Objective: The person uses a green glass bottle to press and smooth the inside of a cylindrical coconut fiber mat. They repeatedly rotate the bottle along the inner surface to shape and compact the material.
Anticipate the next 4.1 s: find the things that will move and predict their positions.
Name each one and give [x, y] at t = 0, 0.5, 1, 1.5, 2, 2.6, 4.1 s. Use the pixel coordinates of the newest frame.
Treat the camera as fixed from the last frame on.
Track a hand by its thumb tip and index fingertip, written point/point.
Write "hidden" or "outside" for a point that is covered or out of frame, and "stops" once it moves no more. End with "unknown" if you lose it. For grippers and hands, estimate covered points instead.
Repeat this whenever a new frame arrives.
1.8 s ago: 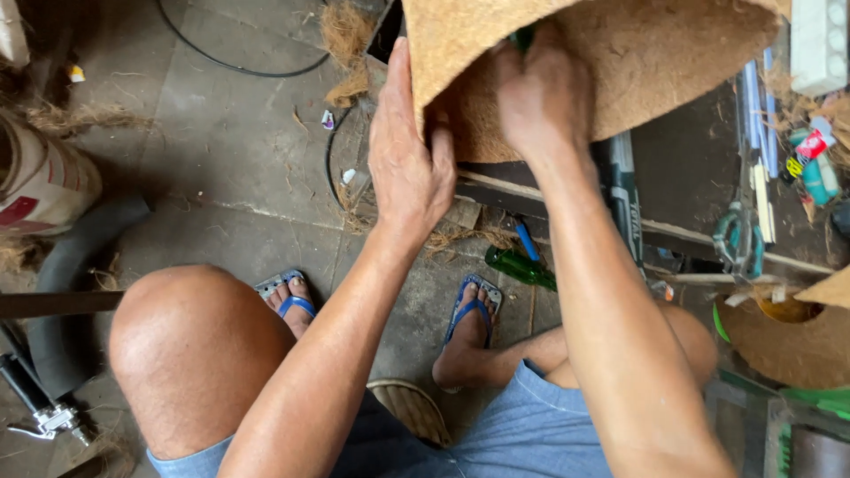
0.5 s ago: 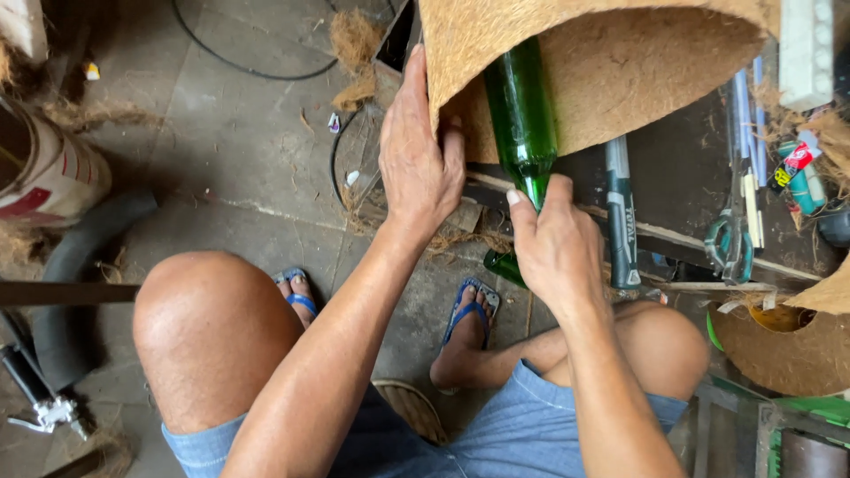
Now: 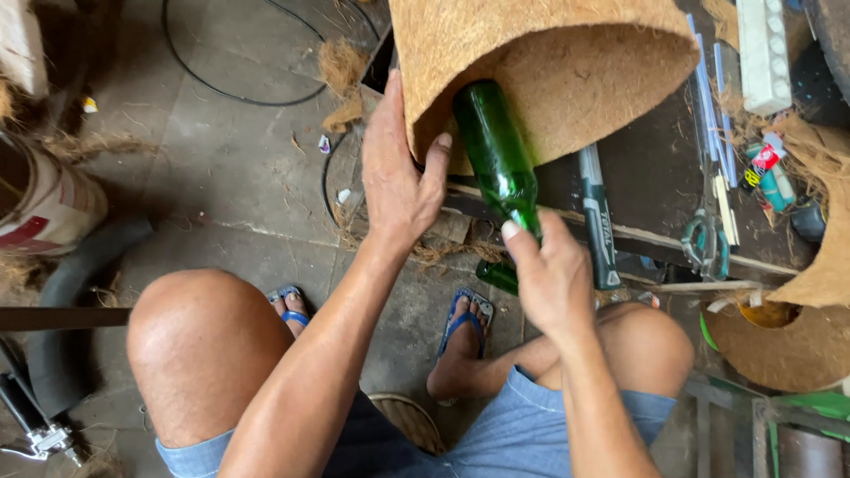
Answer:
green glass bottle: [498, 155] [564, 45] [583, 63] [506, 73] [505, 61] [518, 81] [574, 27]
cylindrical coconut fiber mat: [538, 66] [520, 82] [541, 102] [561, 94] [558, 81] [569, 73] [544, 57]
left hand: [440, 141]/[392, 83] [408, 149]/[383, 72] [434, 132]/[403, 72] [420, 153]/[400, 85] [423, 152]/[389, 86] [430, 152]/[393, 84] [431, 150]/[413, 88]
right hand: [512, 227]/[518, 238] [572, 89]/[570, 96] [568, 64]/[567, 59] [490, 76]/[497, 96] [490, 69]/[495, 81] [494, 93]/[507, 108] [591, 45]/[564, 47]

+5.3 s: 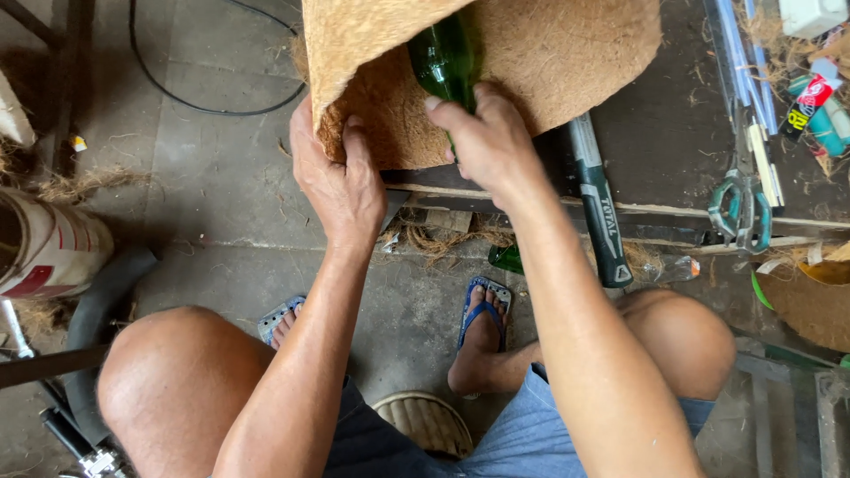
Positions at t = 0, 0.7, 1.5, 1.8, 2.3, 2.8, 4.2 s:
green glass bottle: [445, 56] [441, 67] [436, 79] [449, 103] [452, 116] [497, 59] [461, 83]
cylindrical coconut fiber mat: [478, 60] [486, 30] [486, 43] [480, 36] [479, 29] [476, 53] [520, 70]
left hand: [346, 128]/[325, 92] [350, 134]/[314, 90] [352, 134]/[318, 95] [358, 140]/[319, 95] [354, 130]/[321, 95] [383, 142]/[343, 100] [368, 136]/[333, 74]
right hand: [434, 107]/[444, 118] [425, 65]/[431, 96] [432, 79]/[457, 74] [446, 144]/[481, 137] [467, 202]/[498, 189] [515, 108]/[514, 116] [452, 82]/[461, 88]

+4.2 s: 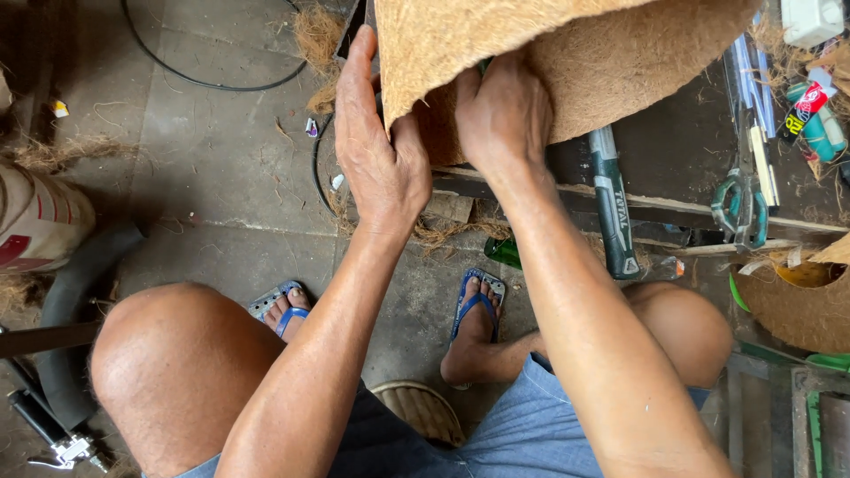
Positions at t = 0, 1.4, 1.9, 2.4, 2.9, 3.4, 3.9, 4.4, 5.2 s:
green glass bottle: [485, 62] [496, 97] [494, 125] [590, 31] [536, 24] [512, 55] [488, 86] [501, 127] [645, 40]
cylindrical coconut fiber mat: [558, 46] [561, 44] [556, 43] [527, 66] [540, 57] [568, 40] [562, 41] outside [518, 53]
left hand: [393, 107]/[365, 36] [400, 125]/[368, 44] [412, 119]/[364, 46] [400, 118]/[367, 58] [400, 110]/[358, 51] [402, 107]/[359, 52] [406, 112]/[365, 59] [413, 113]/[349, 47] [393, 122]/[371, 32]
right hand: [476, 61]/[483, 68] [502, 147]/[524, 151] [500, 201]/[531, 187] [593, 19]/outside [523, 25]/[525, 26] [468, 69]/[469, 102] [493, 129]/[511, 137] [506, 209]/[524, 203] [625, 24]/[646, 31]

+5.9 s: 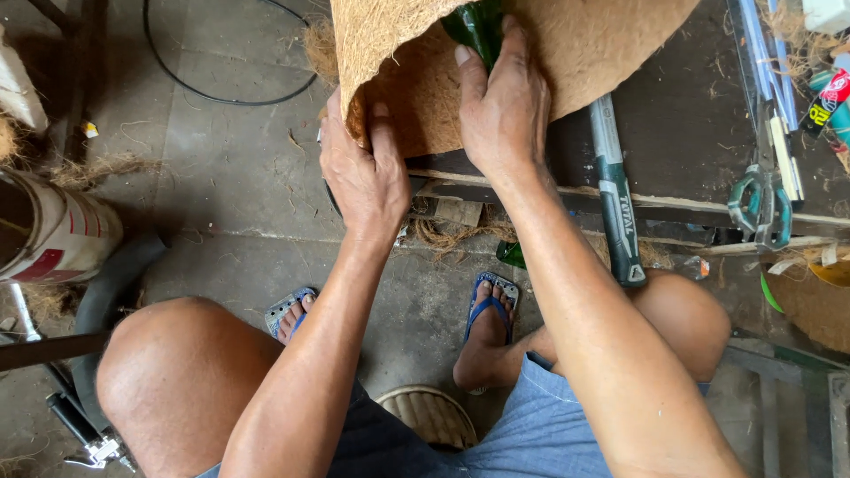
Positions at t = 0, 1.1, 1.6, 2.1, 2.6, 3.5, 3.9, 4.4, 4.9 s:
green glass bottle: [477, 27] [510, 63] [506, 101] [547, 54] [540, 25] [505, 69] [493, 84] [496, 118] [571, 33]
cylindrical coconut fiber mat: [505, 46] [526, 32] [520, 22] [510, 49] [513, 64] [538, 56] [544, 43] [532, 42] [507, 68]
left hand: [370, 108]/[359, 87] [376, 128]/[355, 73] [380, 131]/[360, 73] [405, 120]/[359, 68] [384, 112]/[362, 57] [391, 141]/[357, 70] [393, 133]/[364, 68] [397, 133]/[357, 70] [405, 119]/[364, 63]
right hand: [467, 50]/[507, 16] [490, 93]/[510, 90] [511, 192]/[537, 167] [561, 88]/[557, 114] [546, 43]/[539, 48] [488, 62]/[480, 88] [485, 112]/[504, 113] [508, 187]/[528, 175] [591, 44]/[584, 52]

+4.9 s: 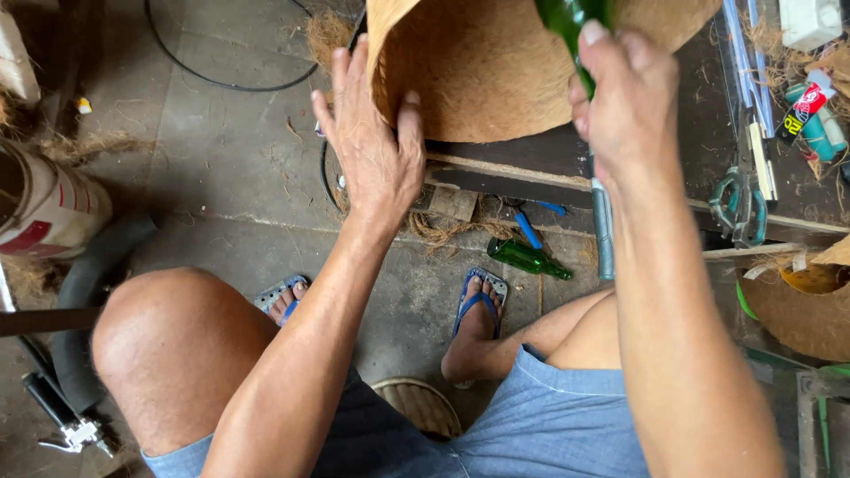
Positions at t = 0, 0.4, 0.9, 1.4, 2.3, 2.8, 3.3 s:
green glass bottle: [574, 24] [547, 23] [528, 35] [511, 45] [518, 59] [523, 69] [510, 122]
cylindrical coconut fiber mat: [511, 56] [524, 59] [541, 40] [549, 39] [545, 40] [545, 39] [539, 20]
left hand: [412, 100]/[375, 43] [402, 94]/[372, 34] [431, 108]/[371, 44] [405, 121]/[373, 36] [409, 121]/[371, 42] stops
right hand: [592, 35]/[585, 42] [555, 43]/[548, 45] [495, 49]/[496, 74] [501, 50]/[500, 63] [502, 52]/[498, 66] [506, 110]/[520, 104] [518, 196]/[539, 192]

